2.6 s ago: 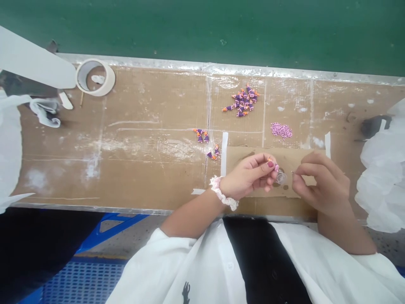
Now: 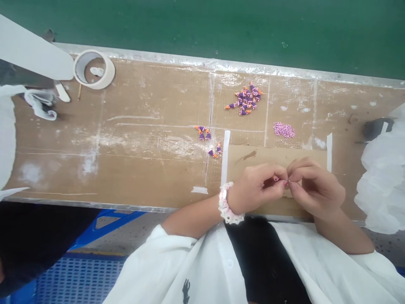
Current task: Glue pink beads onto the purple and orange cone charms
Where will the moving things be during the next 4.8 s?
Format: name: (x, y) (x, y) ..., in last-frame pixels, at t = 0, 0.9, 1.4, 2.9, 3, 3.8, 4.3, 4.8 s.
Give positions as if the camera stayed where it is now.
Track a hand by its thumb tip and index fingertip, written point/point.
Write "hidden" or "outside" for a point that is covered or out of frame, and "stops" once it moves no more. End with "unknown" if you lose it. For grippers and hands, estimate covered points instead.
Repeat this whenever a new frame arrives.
purple and orange cone charm: (280, 179) (288, 179) (288, 183) (256, 92) hidden hidden hidden hidden
thin applicator stick: (289, 182) (296, 184) (295, 185) (293, 147) (290, 140) (290, 140) (286, 172) (285, 173)
left hand: (283, 183)/(284, 188) (291, 180)/(287, 181) (292, 184)/(288, 184) (250, 94)/(251, 91) (250, 90)/(250, 82) (282, 160)/(278, 154) (286, 173)/(280, 177) (284, 174)/(282, 177)
right hand: (288, 182)/(291, 186) (294, 186)/(300, 190) (294, 184)/(297, 191) (297, 152)/(305, 161) (293, 149)/(292, 150) (288, 149)/(287, 155) (287, 176)/(289, 176) (285, 176)/(288, 180)

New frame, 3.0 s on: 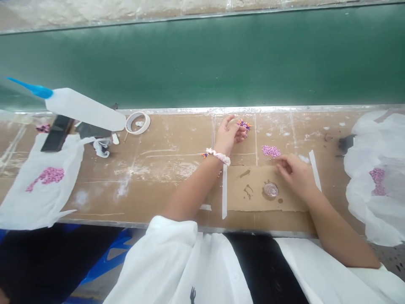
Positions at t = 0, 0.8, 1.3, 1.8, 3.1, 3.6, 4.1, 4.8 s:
purple and orange cone charm: (220, 170) (220, 170) (220, 170) (220, 170) (221, 169) (245, 167) (257, 177) (263, 182)
thin applicator stick: (277, 158) (273, 158) (269, 183) (270, 185) (272, 185) (274, 186) (278, 179) (270, 185)
left hand: (239, 125)/(238, 120) (264, 173)/(263, 170) (267, 183)/(266, 188) (267, 185)/(267, 188) (220, 171)/(218, 172) (249, 167)/(246, 170) (260, 177)/(260, 174) (267, 181)/(264, 181)
right hand: (280, 165)/(279, 166) (272, 165)/(273, 170) (272, 187)/(270, 186) (271, 187)/(272, 190) (277, 189)/(287, 196) (280, 188)/(286, 193) (281, 180)/(283, 184) (272, 188)/(274, 195)

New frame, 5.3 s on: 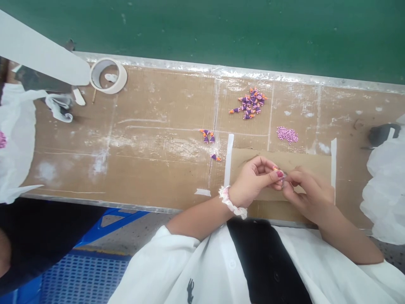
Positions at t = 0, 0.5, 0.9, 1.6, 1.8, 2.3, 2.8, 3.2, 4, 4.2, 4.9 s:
purple and orange cone charm: (281, 175) (280, 174) (281, 171) (251, 107) hidden hidden hidden hidden hidden hidden hidden
thin applicator stick: (284, 177) (284, 177) (297, 169) (286, 142) (286, 143) (292, 164) (290, 174) (296, 175) (299, 176) (298, 177) (292, 180)
left hand: (288, 174)/(275, 172) (288, 174)/(275, 173) (283, 172)/(272, 167) (256, 119)/(251, 105) (266, 144)/(265, 134) (286, 167)/(285, 167) (297, 174)/(288, 177) (295, 175)/(292, 178) (294, 179)/(297, 183) (296, 180)/(299, 184) (270, 158)/(265, 157)
right hand: (286, 182)/(285, 188) (285, 180)/(286, 187) (299, 173)/(300, 173) (292, 149)/(287, 150) (291, 147)/(286, 150) (295, 162)/(295, 167) (293, 176)/(292, 178) (294, 177)/(299, 179) (298, 178)/(302, 184) (300, 180)/(305, 186) (309, 179)/(313, 185)

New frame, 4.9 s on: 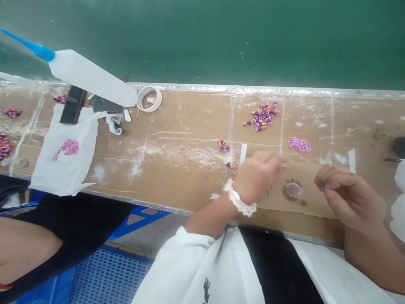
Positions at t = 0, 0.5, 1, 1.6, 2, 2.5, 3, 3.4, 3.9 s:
purple and orange cone charm: hidden hidden hidden hidden hidden (278, 160) (301, 180) (302, 182) (300, 183)
thin applicator stick: (306, 189) (302, 190) (300, 189) (298, 189) (300, 190) (305, 187) (313, 185) (308, 186) (306, 188)
left hand: (281, 167)/(277, 166) (226, 149)/(223, 147) (227, 143)/(225, 145) (230, 141)/(226, 137) (231, 138)/(228, 140) (283, 152)/(277, 161) (307, 182)/(302, 185) (308, 185)/(304, 188) (310, 187)/(301, 190)
right hand: (322, 189)/(326, 194) (309, 193)/(318, 204) (305, 193)/(319, 203) (304, 194)/(309, 202) (304, 193)/(307, 200) (309, 187)/(312, 194) (312, 189)/(318, 195) (309, 188)/(313, 195) (309, 191)/(312, 198)

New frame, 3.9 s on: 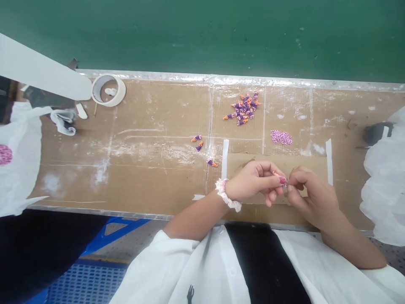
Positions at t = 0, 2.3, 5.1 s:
left hand: (290, 182)/(282, 185) (260, 155)/(256, 148) (291, 187)/(288, 184)
right hand: (290, 185)/(293, 192) (287, 144)/(279, 141) (287, 185)/(291, 186)

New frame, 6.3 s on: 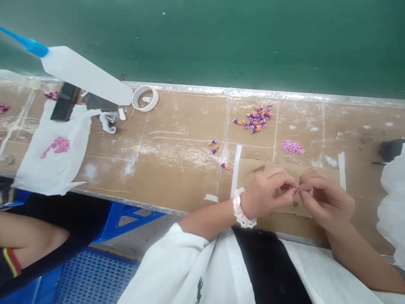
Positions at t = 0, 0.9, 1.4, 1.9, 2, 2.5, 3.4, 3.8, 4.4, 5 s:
purple and orange cone charm: (225, 165) (227, 166) (254, 165) (283, 171) (284, 176) (288, 183) (290, 188) (289, 187) (282, 177) (252, 123)
thin applicator stick: (299, 188) (294, 190) (292, 190) (304, 187) (306, 188) (299, 191) (295, 193) (293, 192) (301, 164) (287, 155)
left hand: (296, 190)/(295, 194) (219, 169)/(224, 171) (251, 167)/(251, 170) (289, 177)/(284, 174) (291, 180)/(287, 178) (295, 183)/(287, 189) (301, 189)/(283, 193) (300, 189)/(282, 191) (289, 179)/(280, 177) (265, 131)/(257, 121)
right hand: (299, 191)/(303, 195) (300, 193)/(303, 201) (296, 193)/(304, 203) (307, 190)/(311, 197) (309, 189)/(313, 197) (301, 193)/(304, 199) (298, 196)/(298, 203) (295, 195)/(294, 203) (307, 168)/(304, 170) (293, 159)/(287, 161)

